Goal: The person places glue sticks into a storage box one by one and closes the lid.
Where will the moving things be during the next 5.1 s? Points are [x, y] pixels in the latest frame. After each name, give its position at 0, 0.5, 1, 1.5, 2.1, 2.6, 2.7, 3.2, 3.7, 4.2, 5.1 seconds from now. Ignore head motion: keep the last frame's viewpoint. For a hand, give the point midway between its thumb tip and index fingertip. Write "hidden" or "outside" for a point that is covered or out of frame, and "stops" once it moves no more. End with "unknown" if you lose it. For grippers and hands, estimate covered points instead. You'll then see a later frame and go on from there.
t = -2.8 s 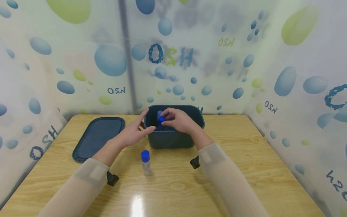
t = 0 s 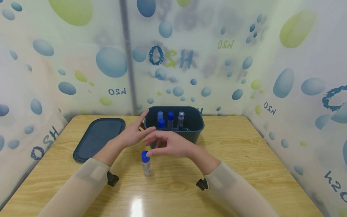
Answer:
blue-capped glue stick: [146, 163] [146, 163] [147, 164] [150, 165] [164, 158] [178, 141] [180, 136] [185, 115] [180, 115] [174, 118] [173, 123]
right hand: [143, 148] [143, 158] [143, 159] [146, 159] [162, 154] [176, 135] [179, 130] [185, 107] [179, 108] [172, 111] [170, 119]

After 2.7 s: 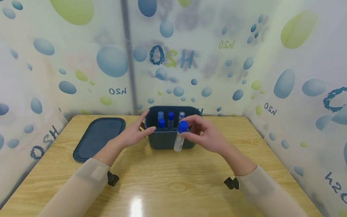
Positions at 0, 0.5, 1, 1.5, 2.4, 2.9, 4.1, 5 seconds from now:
blue-capped glue stick: [181, 136] [186, 115] [181, 115] [175, 118] [174, 123] [173, 126] stops
right hand: [179, 130] [186, 107] [179, 108] [172, 111] [170, 119] [170, 123] stops

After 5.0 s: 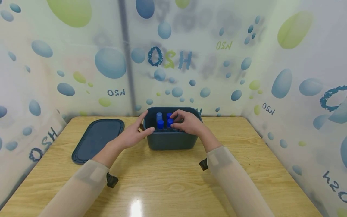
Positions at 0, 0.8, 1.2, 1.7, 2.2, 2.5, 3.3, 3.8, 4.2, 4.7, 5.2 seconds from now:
left hand: [148, 119] [148, 119] [148, 119] [148, 119] [148, 119] [148, 119] [119, 128] [82, 142] [74, 150] stops
right hand: [168, 123] [172, 112] [183, 112] [197, 118] [195, 120] stops

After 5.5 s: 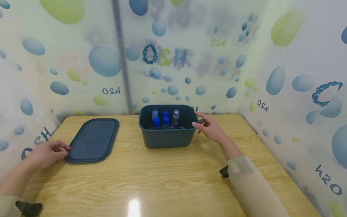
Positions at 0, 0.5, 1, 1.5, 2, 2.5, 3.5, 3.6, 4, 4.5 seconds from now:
dark blue box lid: [93, 140] [92, 140] [91, 137] [94, 134] [99, 130] [104, 123] [119, 101] [121, 98] [131, 94] [146, 92]
left hand: [64, 151] [63, 149] [65, 144] [70, 140] [74, 134] [76, 126] [90, 104] [93, 101] [105, 96] [122, 91]

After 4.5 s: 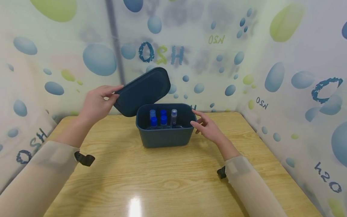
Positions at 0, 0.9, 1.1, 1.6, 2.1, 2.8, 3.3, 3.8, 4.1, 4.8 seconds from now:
dark blue box lid: [142, 92] [161, 95] [165, 96] [168, 102] [166, 108] [166, 113] stops
left hand: [117, 90] [139, 93] [142, 95] [145, 103] [142, 115] [143, 127] [142, 129] [142, 131] [140, 119] [139, 113]
right hand: [189, 116] [196, 102] [196, 98] [190, 103] [189, 113] [190, 123] [190, 126] [189, 126] [187, 117] [186, 112]

